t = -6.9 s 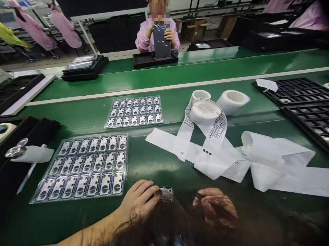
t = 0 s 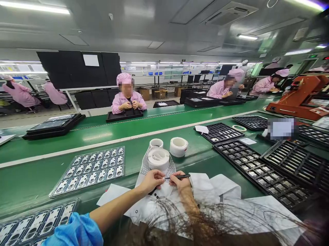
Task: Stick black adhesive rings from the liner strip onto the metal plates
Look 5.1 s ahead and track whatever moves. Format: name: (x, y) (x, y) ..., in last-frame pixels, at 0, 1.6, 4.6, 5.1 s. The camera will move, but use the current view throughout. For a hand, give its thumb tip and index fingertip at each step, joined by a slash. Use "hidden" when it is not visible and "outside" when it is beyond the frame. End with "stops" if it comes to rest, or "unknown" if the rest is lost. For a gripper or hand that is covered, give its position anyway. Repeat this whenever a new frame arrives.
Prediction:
black tweezers: (178, 177) (180, 177) (181, 177) (188, 189)
left hand: (165, 177)/(164, 177) (165, 175)/(164, 177) (165, 174)/(164, 176) (147, 188)/(149, 188)
right hand: (170, 171)/(171, 174) (171, 171)/(172, 176) (173, 171)/(173, 175) (175, 185)/(182, 188)

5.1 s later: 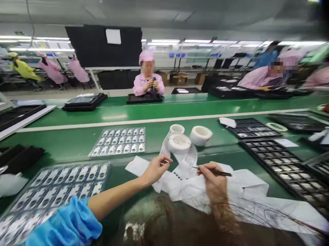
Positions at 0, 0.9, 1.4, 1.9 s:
black tweezers: (214, 172) (167, 233) (166, 233) (165, 230)
left hand: (170, 163)/(171, 164) outside outside outside
right hand: (201, 166)/(206, 170) (153, 229)/(156, 232) (153, 230)/(154, 231) (153, 231)/(153, 228)

